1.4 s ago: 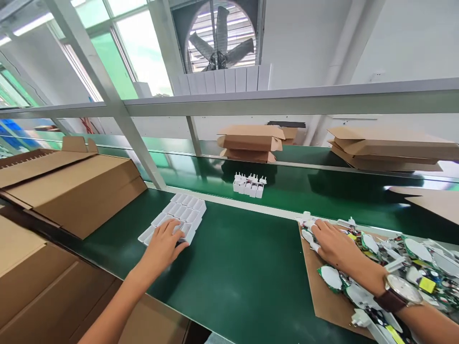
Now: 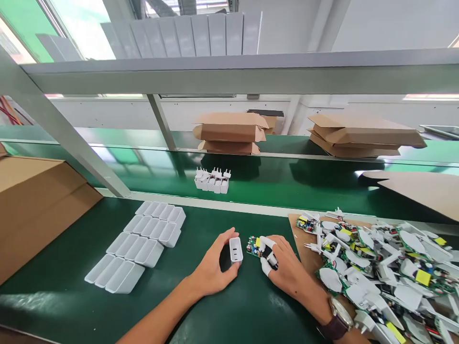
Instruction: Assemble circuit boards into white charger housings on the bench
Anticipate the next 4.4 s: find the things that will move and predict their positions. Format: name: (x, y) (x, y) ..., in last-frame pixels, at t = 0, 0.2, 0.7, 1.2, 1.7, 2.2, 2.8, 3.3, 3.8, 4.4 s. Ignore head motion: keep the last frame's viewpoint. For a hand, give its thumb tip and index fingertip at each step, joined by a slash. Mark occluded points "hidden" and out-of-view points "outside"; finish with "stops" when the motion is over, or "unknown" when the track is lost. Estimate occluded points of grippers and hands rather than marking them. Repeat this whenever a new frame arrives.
white charger housing: (235, 249) (229, 253) (233, 258) (235, 262) (235, 263) (242, 267) (239, 264) (240, 265) (234, 264) (234, 256)
circuit board with white plug: (256, 247) (261, 244) (257, 263) (251, 264) (250, 263) (245, 266) (240, 263) (243, 262) (248, 261) (252, 258)
left hand: (235, 263)/(233, 230) (238, 263)/(229, 228) (243, 266)/(241, 243) (241, 265)/(245, 244) (244, 267)/(244, 245) (254, 282)/(250, 250) (246, 275)/(247, 246) (245, 283)/(247, 246) (236, 271)/(247, 245) (237, 266)/(241, 242)
right hand: (270, 255)/(257, 242) (274, 256)/(264, 239) (265, 278)/(261, 257) (262, 278)/(254, 256) (262, 276)/(256, 253) (255, 278)/(252, 255) (266, 269)/(254, 255) (266, 267)/(252, 252) (261, 270)/(251, 256) (267, 270)/(258, 248)

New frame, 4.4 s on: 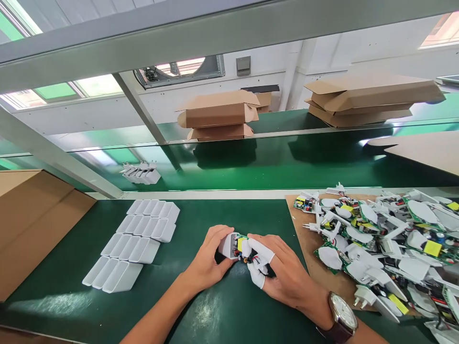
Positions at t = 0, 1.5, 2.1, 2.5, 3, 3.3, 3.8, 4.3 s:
white charger housing: (228, 246) (232, 250) (241, 245) (243, 245) (246, 244) (246, 244) (245, 245) (248, 250)
left hand: (233, 254)/(233, 231) (237, 257)/(238, 234) (236, 263)/(239, 232) (243, 273)/(223, 221) (233, 247)/(232, 238) (233, 248)/(231, 241) (234, 248)/(230, 241) (247, 264)/(232, 234)

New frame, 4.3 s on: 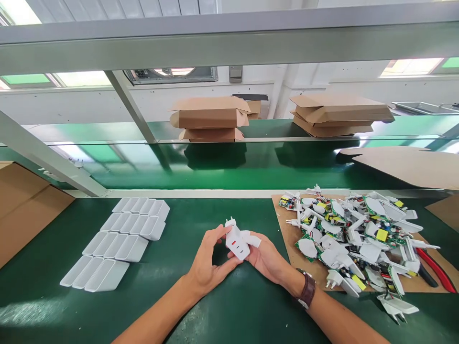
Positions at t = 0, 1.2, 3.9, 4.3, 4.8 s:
white charger housing: (237, 244) (248, 210) stops
circuit board with white plug: (235, 239) (248, 207) stops
white charger housing: hidden hidden (215, 234) (221, 236) (226, 255)
circuit board with white plug: hidden hidden (243, 244) (241, 235) (247, 229)
left hand: (236, 255)/(224, 227) (245, 227)/(241, 198) (228, 251)/(218, 216) (224, 251)/(223, 219) (230, 277)/(233, 237)
right hand: (241, 236)/(231, 240) (246, 249)/(235, 240) (256, 249)/(245, 239) (254, 242)/(246, 230) (259, 237)/(254, 233)

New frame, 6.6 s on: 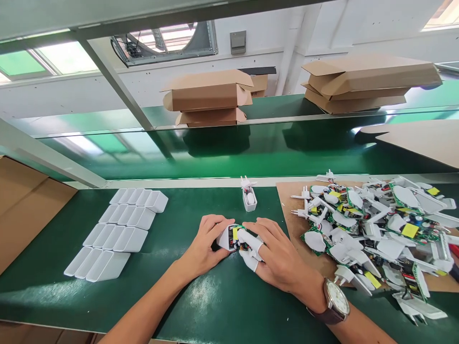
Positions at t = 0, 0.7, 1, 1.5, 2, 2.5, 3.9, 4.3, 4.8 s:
white charger housing: (227, 238) (233, 238) (233, 237) (237, 234) (237, 235) (234, 235) (243, 196) stops
circuit board with white plug: (237, 237) (236, 236) (231, 236) (235, 231) (236, 235) (232, 229) (243, 193) stops
white charger housing: hidden hidden hidden hidden hidden hidden hidden (136, 239) (224, 227)
left hand: (230, 242)/(235, 221) (231, 249)/(229, 214) (228, 249)/(218, 208) (231, 259)/(216, 212) (225, 237)/(225, 225) (234, 246)/(220, 212) (209, 221)/(207, 200) (143, 235)/(137, 243) (230, 231)/(224, 231)
right hand: (251, 247)/(245, 246) (251, 242)/(237, 230) (247, 243)/(232, 239) (248, 242)/(236, 243) (242, 242)/(232, 232) (237, 238)/(232, 227) (260, 224)/(252, 209) (267, 235)/(257, 224) (332, 251)/(322, 251)

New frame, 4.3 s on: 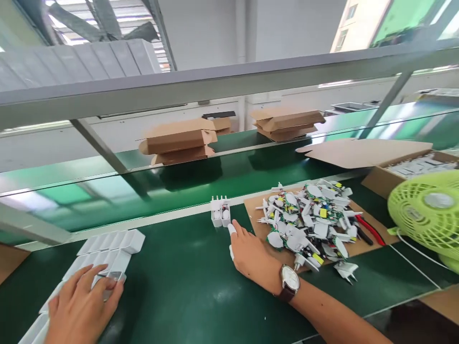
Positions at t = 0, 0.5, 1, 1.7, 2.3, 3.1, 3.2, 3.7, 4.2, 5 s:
white charger housing: (111, 284) (201, 248) (190, 247) (194, 248) (192, 249) (186, 248) (186, 247) (190, 251) (192, 252) (187, 250)
circuit board with white plug: hidden (277, 237) (225, 262) (208, 273) (207, 272) (203, 264) (209, 268) (215, 259) (219, 262) (218, 254)
circuit board with white plug: hidden hidden (225, 254) (218, 257) (218, 257) (265, 232) (269, 230) stops
left hand: (120, 276)/(113, 289) (207, 250)/(202, 251) (195, 252)/(195, 239) (197, 255)/(197, 240) (213, 283)/(200, 255) (193, 264)/(203, 269) (198, 262)/(207, 262) (210, 272)/(205, 249) (210, 268)/(208, 254) (193, 257)/(183, 226)
right hand: (239, 246)/(230, 238) (287, 244)/(280, 245) (222, 272)/(222, 265) (258, 214)/(250, 217) (240, 221)/(231, 218) (267, 236)/(256, 230) (262, 240)/(249, 234) (224, 261)/(211, 252) (221, 253)/(215, 246) (228, 258)/(218, 253)

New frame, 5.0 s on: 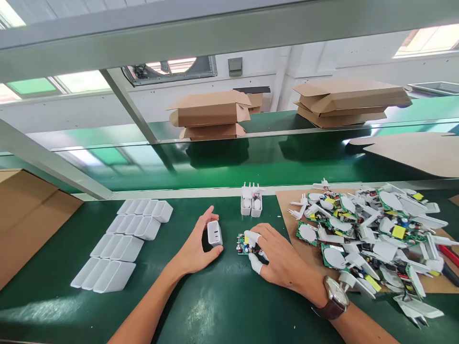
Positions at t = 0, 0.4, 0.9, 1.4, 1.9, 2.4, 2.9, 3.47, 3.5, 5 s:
white charger housing: (214, 233) (220, 240) (224, 239) (228, 240) (230, 242) (230, 242) (231, 242) (236, 250) (236, 250) (237, 244)
circuit board with white plug: (245, 245) (249, 234) (242, 243) (242, 241) (241, 243) (242, 241) (241, 241) (240, 250) (241, 249) (235, 240)
left hand: (219, 241)/(211, 208) (231, 257)/(222, 215) (229, 245)/(229, 220) (230, 245)/(233, 226) (234, 248)/(236, 227) (235, 250)/(236, 227) (236, 250)/(237, 228) (239, 260)/(241, 234) (239, 260)/(241, 234) (225, 241)/(222, 215)
right hand: (257, 253)/(246, 245) (260, 242)/(249, 228) (255, 250)/(249, 231) (257, 252)/(244, 234) (257, 252)/(243, 235) (255, 251)/(243, 227) (256, 252)/(243, 239) (254, 251)/(249, 228) (260, 240)/(254, 222) (240, 252)/(228, 241)

